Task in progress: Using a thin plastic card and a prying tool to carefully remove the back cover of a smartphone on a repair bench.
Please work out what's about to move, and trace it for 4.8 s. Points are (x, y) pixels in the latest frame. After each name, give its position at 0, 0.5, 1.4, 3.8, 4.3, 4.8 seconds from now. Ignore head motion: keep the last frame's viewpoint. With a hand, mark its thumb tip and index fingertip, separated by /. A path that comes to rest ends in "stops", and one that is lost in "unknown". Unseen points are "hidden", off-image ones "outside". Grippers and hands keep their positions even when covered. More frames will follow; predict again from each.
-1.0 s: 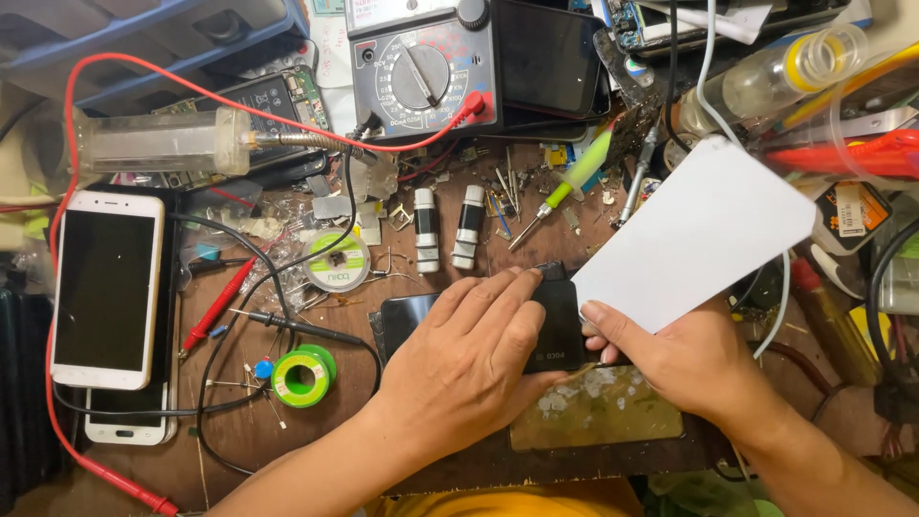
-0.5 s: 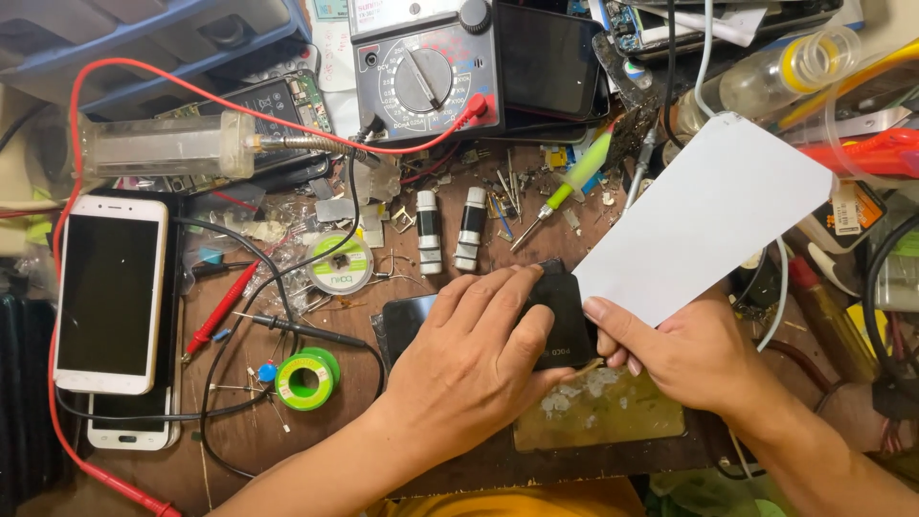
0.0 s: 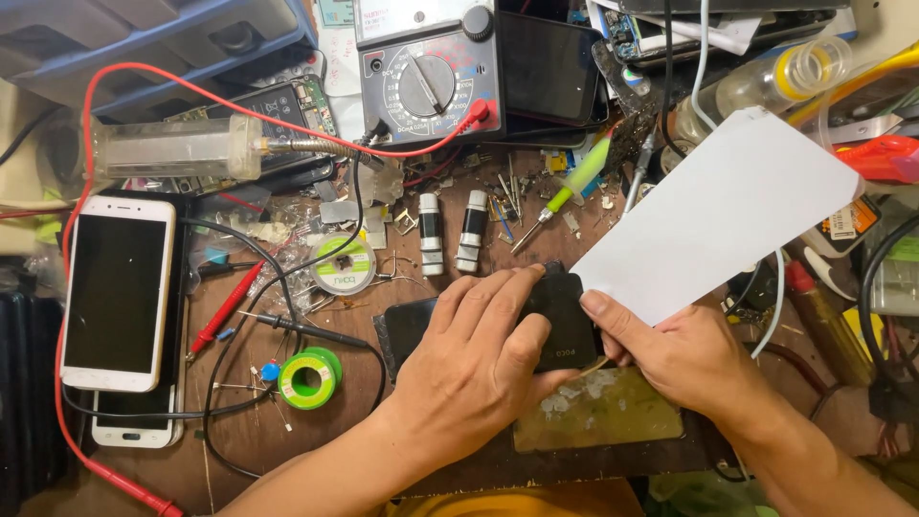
thin white plastic card: (715, 218) (703, 247) (743, 256) (667, 244) stops
left hand: (584, 365)/(535, 325) (586, 367)/(536, 329) (586, 371)/(534, 331) (569, 363)/(535, 302) (568, 365)/(537, 303) (582, 393)/(532, 309)
right hand: (591, 299)/(609, 353) (599, 310)/(603, 338) (605, 332)/(624, 362) unknown

